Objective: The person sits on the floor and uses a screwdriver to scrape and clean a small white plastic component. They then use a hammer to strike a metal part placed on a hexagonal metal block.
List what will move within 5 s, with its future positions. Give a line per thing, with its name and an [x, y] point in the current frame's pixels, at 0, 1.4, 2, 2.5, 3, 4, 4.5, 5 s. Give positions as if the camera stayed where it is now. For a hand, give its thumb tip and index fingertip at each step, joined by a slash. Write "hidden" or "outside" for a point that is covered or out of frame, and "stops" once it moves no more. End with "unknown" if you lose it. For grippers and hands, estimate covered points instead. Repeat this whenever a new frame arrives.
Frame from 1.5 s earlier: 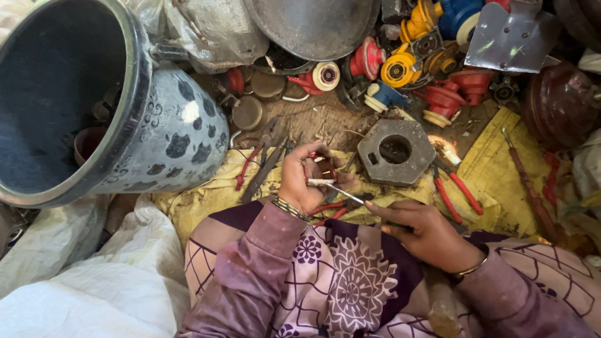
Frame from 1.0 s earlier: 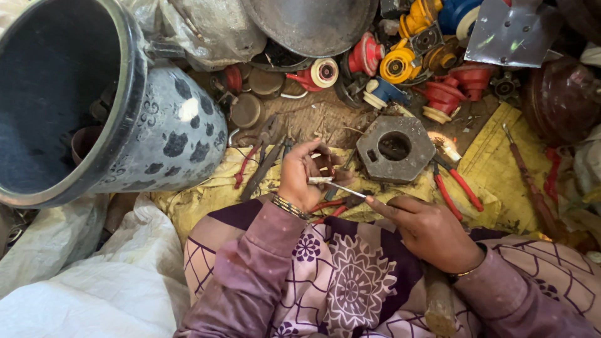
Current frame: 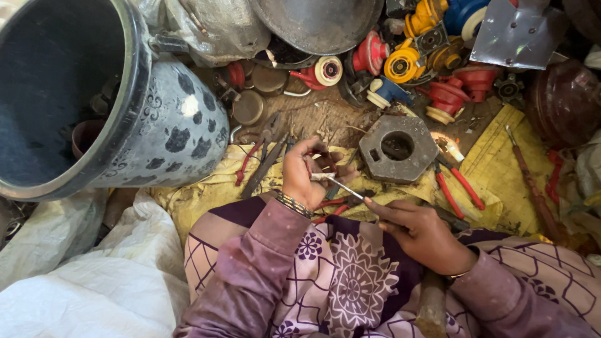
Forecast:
green-handled screwdriver: [362, 198] [369, 199] [370, 198] [366, 198] [428, 174] [430, 181] [427, 182] [425, 183]
small red and white plastic component: [323, 168] [333, 175] [356, 183] [353, 180] [412, 155] [413, 157] [409, 159] [408, 160]
left hand: [312, 139]/[322, 147] [327, 152]/[336, 158] [341, 146]/[375, 167] [327, 142]/[370, 163] [306, 138]/[372, 143] [320, 164]/[385, 174] [300, 159]/[382, 186] [314, 161]/[394, 188]
right hand: [382, 229]/[368, 200] [395, 219]/[373, 192] [383, 215]/[372, 185] [377, 220]/[370, 187] [424, 187]/[413, 182] [425, 187]/[414, 178] [423, 190]/[413, 179] [421, 191]/[411, 180]

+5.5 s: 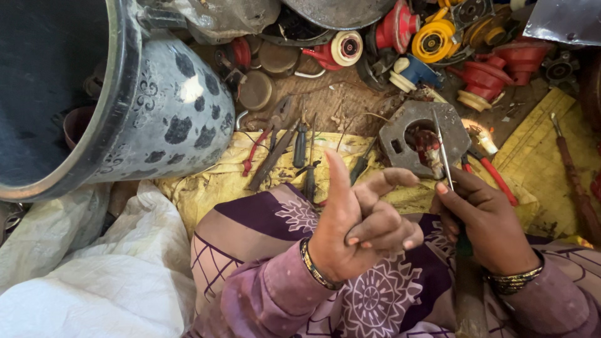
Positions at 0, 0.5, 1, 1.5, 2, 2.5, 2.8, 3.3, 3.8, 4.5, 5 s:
green-handled screwdriver: [449, 177] [449, 177] [448, 178] [445, 180] [444, 179] [432, 190] [419, 187] [411, 177] [419, 200] [463, 194] [464, 193]
small red and white plastic component: [429, 151] [429, 151] [427, 151] [425, 153] [424, 153] [402, 160] [395, 167] [313, 108] [345, 129] [413, 191] [418, 195]
left hand: [321, 156]/[412, 185] [314, 153]/[430, 209] [359, 166]/[438, 213] [318, 154]/[413, 200] [317, 155]/[446, 212] [387, 156]/[395, 140] [384, 146]/[393, 134] [289, 99]/[318, 94] [319, 119]/[343, 105] [415, 173]/[422, 163] [420, 177]/[427, 168]
right hand: [443, 188]/[429, 176] [443, 189]/[431, 174] [444, 191]/[431, 177] [440, 193]/[428, 180] [441, 193]/[429, 175] [421, 208]/[412, 175] [418, 209]/[410, 165] [421, 222]/[427, 176] [419, 229]/[421, 189] [429, 210]/[446, 202] [432, 212]/[448, 208]

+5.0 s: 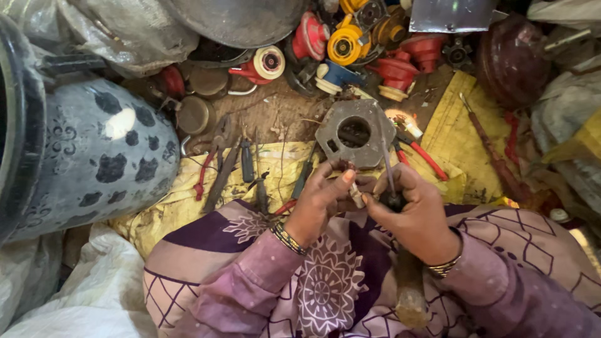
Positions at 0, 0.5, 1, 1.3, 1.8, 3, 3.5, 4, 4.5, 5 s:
green-handled screwdriver: [391, 178] [387, 178] [397, 170] [396, 169] [394, 174] [390, 177] [386, 179] [396, 166] [392, 169] [417, 156]
small red and white plastic component: [352, 188] [351, 191] [352, 178] [352, 181] [348, 182] [384, 168] [367, 173] [359, 171] [358, 173] [352, 182]
left hand: [348, 171]/[358, 161] [345, 168]/[364, 173] [347, 173]/[342, 170] [344, 170]/[342, 177] [349, 172]/[341, 184] [325, 166]/[335, 169] [341, 177]/[342, 162] [339, 178]/[338, 163] [348, 189]/[339, 152] [346, 185]/[345, 161]
right hand: [368, 201]/[380, 195] [361, 198]/[376, 189] [369, 186]/[385, 177] [371, 185]/[379, 167] [372, 178]/[375, 168] [376, 188]/[381, 137] [375, 189]/[364, 164] [382, 164]/[375, 165] [381, 165]/[373, 168] [381, 175]/[386, 161]

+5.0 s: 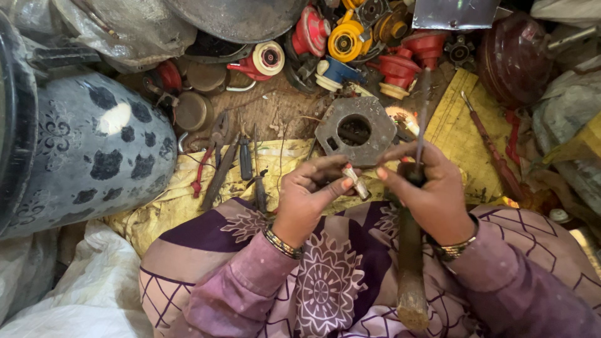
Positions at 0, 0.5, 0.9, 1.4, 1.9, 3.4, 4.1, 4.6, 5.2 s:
green-handled screwdriver: [419, 155] [393, 175] [368, 190] [390, 170] [397, 166] [391, 174] [394, 173] [398, 171] [385, 181]
small red and white plastic component: [352, 180] [353, 183] [353, 183] [356, 184] [356, 180] [348, 201] [351, 204] [351, 204] [336, 187]
left hand: [347, 183]/[346, 159] [347, 185]/[347, 162] [349, 188]/[350, 166] [350, 187]/[349, 167] [344, 180]/[347, 161] [344, 178]/[343, 176] [349, 187]/[348, 178] [350, 190]/[353, 182] [317, 164]/[335, 158]
right hand: [382, 174]/[388, 159] [368, 190]/[374, 178] [363, 198]/[368, 184] [370, 186]/[379, 177] [373, 183]/[383, 180] [372, 188]/[371, 181] [365, 194]/[375, 185] [369, 194]/[384, 182] [370, 187]/[358, 187]

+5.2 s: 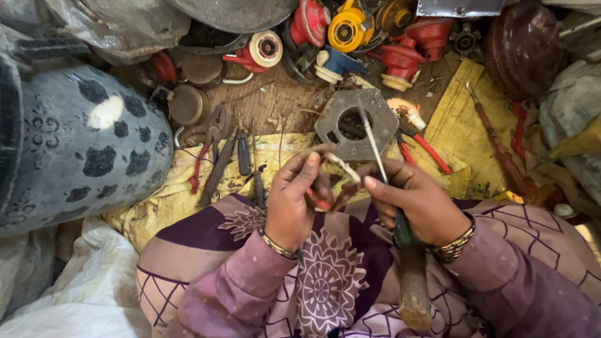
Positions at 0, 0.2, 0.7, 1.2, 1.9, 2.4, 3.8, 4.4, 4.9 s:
green-handled screwdriver: [384, 177] [391, 171] [379, 176] [363, 184] [385, 175] [395, 170] [370, 180] [355, 178] [339, 195]
small red and white plastic component: [333, 183] [338, 181] [344, 182] [336, 191] [347, 190] [339, 180] [343, 187] [289, 149] [269, 149]
left hand: [313, 160]/[333, 153] [313, 158]/[335, 151] [311, 156]/[353, 150] [322, 155]/[356, 154] [341, 165]/[347, 166] [342, 168]/[334, 163] [358, 186]/[348, 179] [257, 147]/[271, 149] [249, 143]/[255, 129]
right hand: [369, 183]/[357, 183] [369, 190]/[362, 183] [355, 210]/[357, 196] [350, 211]/[348, 196] [361, 191]/[358, 186] [365, 191]/[369, 179] [366, 210]/[375, 200] [347, 200]/[350, 178] [340, 209]/[340, 195]

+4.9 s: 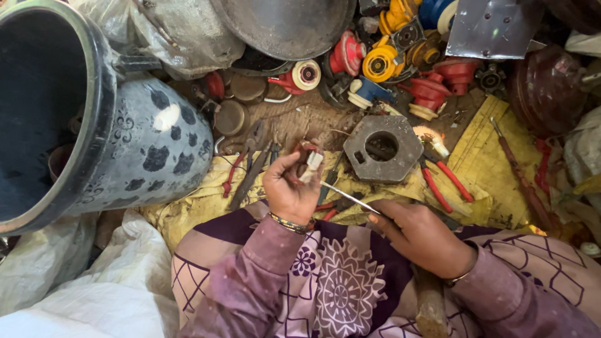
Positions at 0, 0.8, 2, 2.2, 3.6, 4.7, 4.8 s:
green-handled screwdriver: [370, 208] [375, 203] [380, 206] [380, 208] [392, 200] [400, 220] [412, 195]
small red and white plastic component: [310, 161] [312, 168] [317, 181] [317, 181] [369, 198] [338, 181] [347, 190]
left hand: [292, 155]/[299, 144] [290, 147]/[309, 137] [298, 149]/[319, 158] [298, 148]/[317, 157] [353, 178]/[367, 177] [308, 145]/[338, 154] [312, 151]/[350, 167]
right hand: [370, 220]/[371, 209] [380, 213]/[380, 206] [389, 214]/[385, 203] [387, 217]/[385, 207] [375, 219]/[379, 218] [374, 224]/[380, 215] [384, 210]/[381, 195]

